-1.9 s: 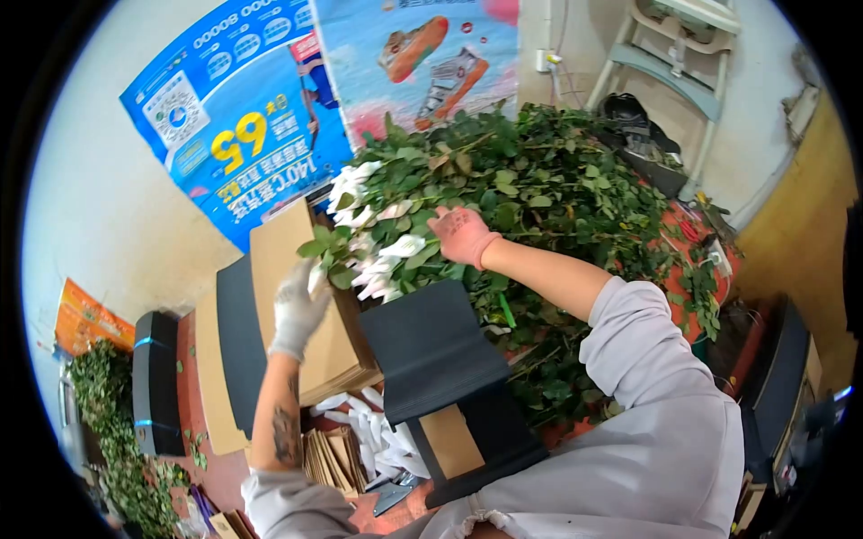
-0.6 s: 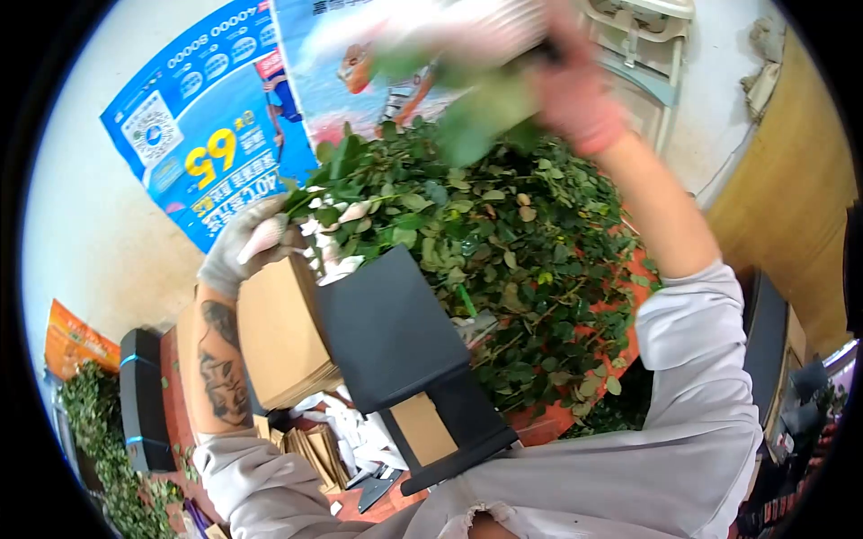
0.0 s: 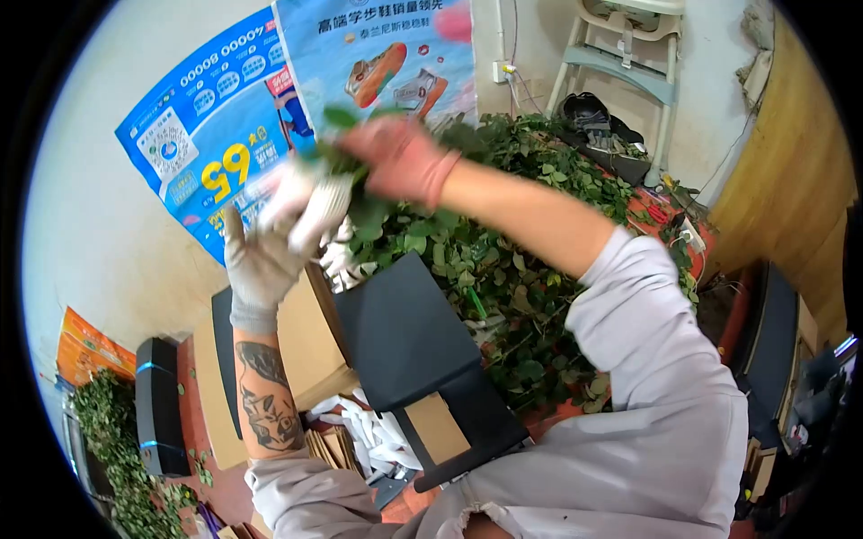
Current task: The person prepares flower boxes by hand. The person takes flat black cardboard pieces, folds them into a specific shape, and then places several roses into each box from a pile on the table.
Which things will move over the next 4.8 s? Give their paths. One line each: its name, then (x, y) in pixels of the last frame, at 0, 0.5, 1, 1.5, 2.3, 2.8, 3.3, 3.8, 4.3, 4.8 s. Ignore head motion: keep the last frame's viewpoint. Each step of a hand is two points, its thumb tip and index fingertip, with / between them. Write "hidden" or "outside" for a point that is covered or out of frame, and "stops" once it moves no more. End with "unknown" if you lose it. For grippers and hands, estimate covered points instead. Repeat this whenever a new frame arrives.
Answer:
bunch of pink roses: (344, 168) (603, 15) (382, 218) (396, 178) (476, 380) (443, 409) (444, 422) (441, 426) (451, 428) (444, 432)
white mesh bud sleeve: hidden hidden hidden hidden (469, 441) (432, 438) (435, 449) (432, 453) (399, 466) hidden
white mesh bud sleeve: hidden hidden hidden hidden (447, 426) (420, 422) (426, 436) stops
white mesh bud sleeve: hidden hidden hidden hidden hidden (407, 410) (420, 423) stops
left hand: (244, 209)/(294, 188) (414, 340)/(407, 334) (409, 320)/(405, 312) (389, 326)/(388, 312) (403, 458)/(409, 454) (401, 449)/(394, 434) (417, 442)/(419, 426) (420, 459)/(416, 449) (388, 473)/(385, 467) (430, 468)/(437, 462)

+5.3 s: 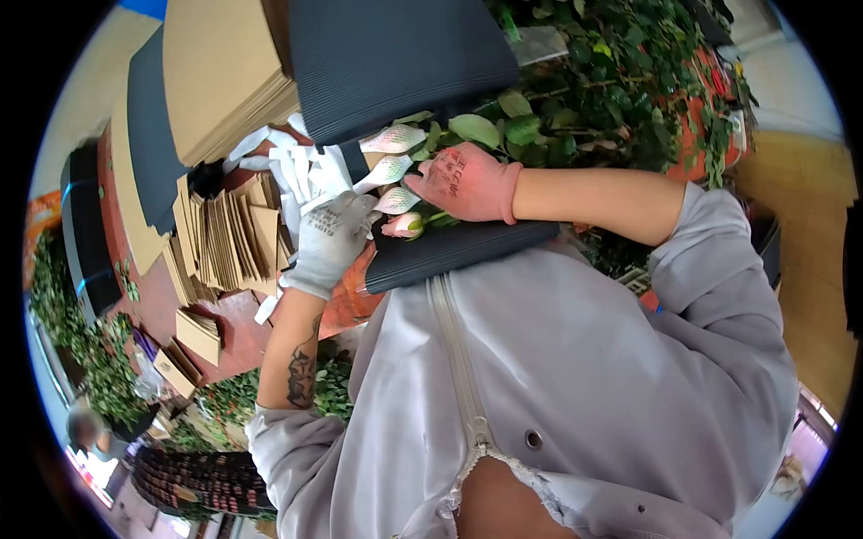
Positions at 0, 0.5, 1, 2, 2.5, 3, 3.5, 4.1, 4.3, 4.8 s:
bunch of pink roses: (421, 195) (416, 179) (419, 187) (420, 194) (420, 196) (419, 195) (424, 196) (446, 192) stops
single pink rose: (407, 137) (407, 137) (407, 137) (407, 137) (407, 137) (407, 137) (407, 137) (427, 117) outside hidden
white mesh bud sleeve: (395, 201) (441, 222) (436, 221) (398, 207) hidden hidden hidden hidden hidden hidden
left hand: (372, 216)/(373, 203) (389, 230)/(393, 206) (405, 239)/(415, 214) (370, 221)/(384, 193) (361, 189)/(359, 177) (388, 190)/(391, 162) (415, 216)/(397, 166) (416, 232)/(398, 172) stops
right hand: (441, 190)/(419, 175) (433, 193)/(415, 180) (440, 174)/(421, 161) (436, 175)/(412, 158) (439, 172)/(427, 161) (434, 173)/(423, 163) (443, 182)/(436, 171) (469, 132)/(455, 93) (618, 33)/outside unknown

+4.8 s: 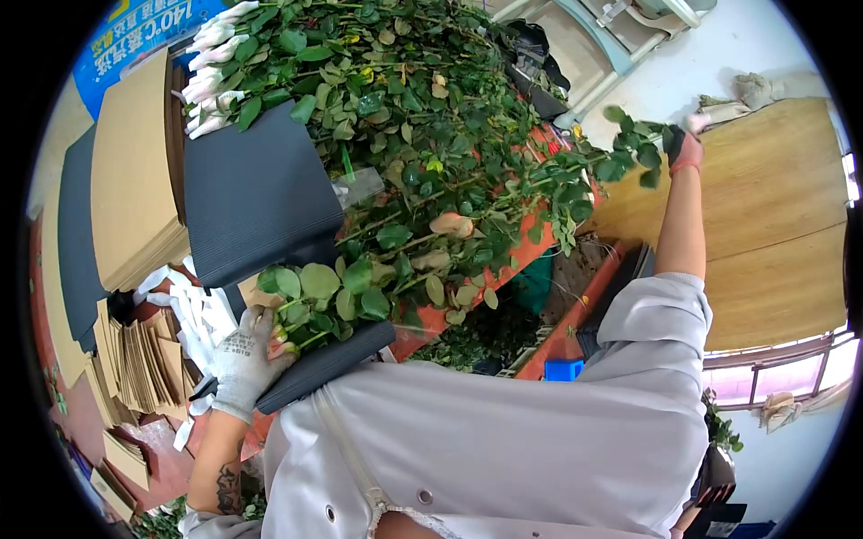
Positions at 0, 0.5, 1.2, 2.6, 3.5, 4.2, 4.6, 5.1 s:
single pink rose: (661, 139) (492, 76) (266, 291) (264, 298) (267, 296) hidden hidden hidden
single pink rose: hidden hidden hidden hidden hidden (234, 101) outside (545, 66)
left hand: (291, 361)/(267, 309) (290, 359)/(269, 306) (290, 357)/(268, 316) (278, 347)/(273, 320) (243, 321)/(239, 296) (269, 319)/(262, 293) (275, 328)/(259, 297) (292, 349)/(264, 302)
right hand: (676, 119)/(674, 122) (523, 105)/(521, 71) (284, 290)/(268, 277) (288, 289)/(276, 281) (285, 289)/(268, 279) (255, 96)/(260, 96) outside (615, 77)/(621, 52)

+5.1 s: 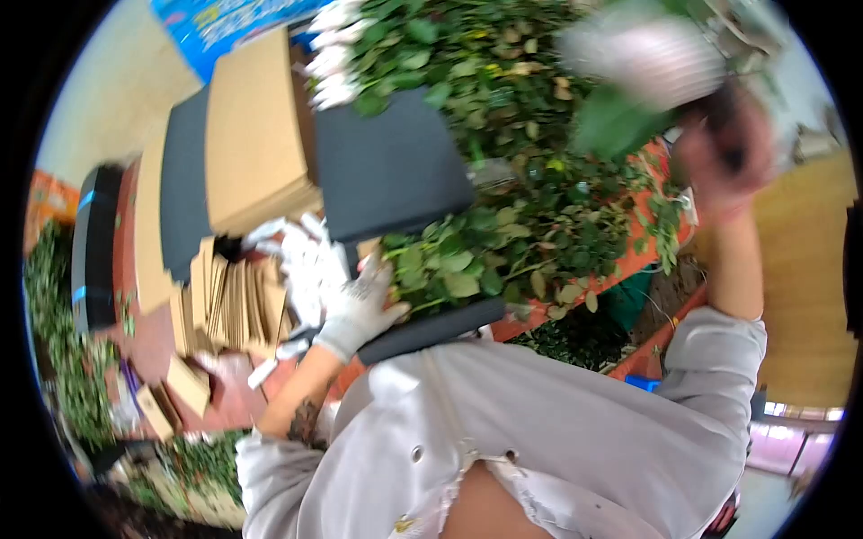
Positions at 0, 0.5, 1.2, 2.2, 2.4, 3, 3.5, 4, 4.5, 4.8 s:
single pink rose: (661, 81) (375, 243) (372, 245) (377, 245) (376, 245) (379, 246) (383, 246) hidden hidden hidden
black corrugated sheet: (391, 164) (391, 164) (391, 164) (391, 164) (391, 164) (391, 164) (383, 165) (418, 298) (412, 259) (410, 258)
left hand: (403, 309)/(384, 262) (399, 314)/(384, 270) (401, 315)/(385, 269) (347, 244)/(343, 251) (343, 244)/(340, 254) (283, 257)/(280, 255) (367, 280)/(371, 267) (361, 346)/(371, 324) (206, 298)/(175, 292) (178, 303)/(180, 296)
right hand: (714, 94)/(717, 72) (416, 246)/(394, 235) (396, 251)/(389, 244) (397, 250)/(388, 239) (396, 250)/(388, 237) (395, 250)/(383, 239) (434, 115)/(440, 93) (407, 285)/(373, 265) (407, 319)/(381, 298) (404, 319)/(375, 299)

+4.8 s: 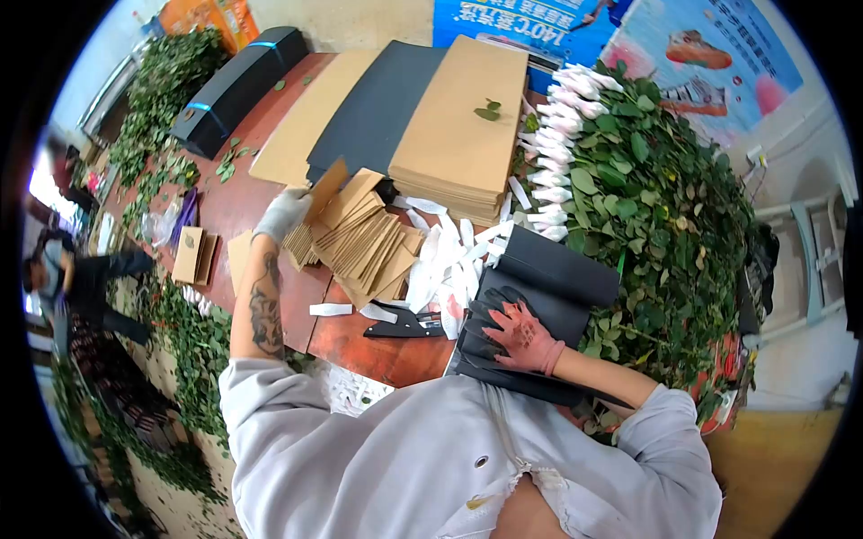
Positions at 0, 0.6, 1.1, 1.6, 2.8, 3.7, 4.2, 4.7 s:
black corrugated sheet: (535, 317) (535, 327) (524, 362) (531, 312) stops
small brown cardboard piece: (325, 189) (520, 307) (560, 344) (537, 331) (516, 318) stops
bunch of white-sleeved roses: hidden hidden hidden hidden (625, 112) (615, 96) (690, 77) (637, 144)
left hand: (308, 197)/(311, 192) (487, 322)/(489, 308) (501, 394)/(506, 364) (502, 379)/(492, 367) (543, 366)/(538, 347) (546, 321)/(542, 312) (544, 277)/(547, 269) (651, 211)/(645, 194)
right hand: (496, 359)/(484, 327) (516, 319)/(519, 282) (565, 338)/(549, 333) (545, 331)/(549, 333) (607, 214)/(603, 196) (637, 115)/(637, 97) (703, 101)/(716, 85) (661, 162)/(675, 134)

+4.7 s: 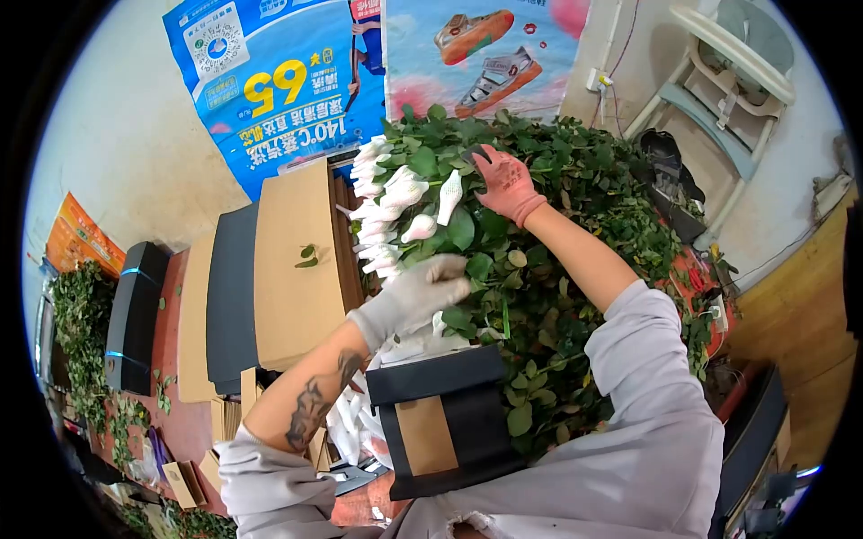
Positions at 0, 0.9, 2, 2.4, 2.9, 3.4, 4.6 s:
bunch of white-sleeved roses: (445, 195) (424, 200) hidden hidden hidden hidden hidden
leafy rose stem: hidden (473, 177) (807, 346) (803, 420) hidden hidden hidden
white-sleeved rose: hidden hidden hidden hidden (440, 220) (422, 240) (438, 260)
white-sleeved rose: hidden hidden hidden hidden hidden (426, 183) (446, 123)
left hand: (469, 287)/(464, 259) (378, 215)/(357, 204) (426, 242)/(422, 241) (419, 232)/(414, 228) (438, 230)/(435, 218) (417, 253)/(417, 243) (405, 91)/(439, 110)

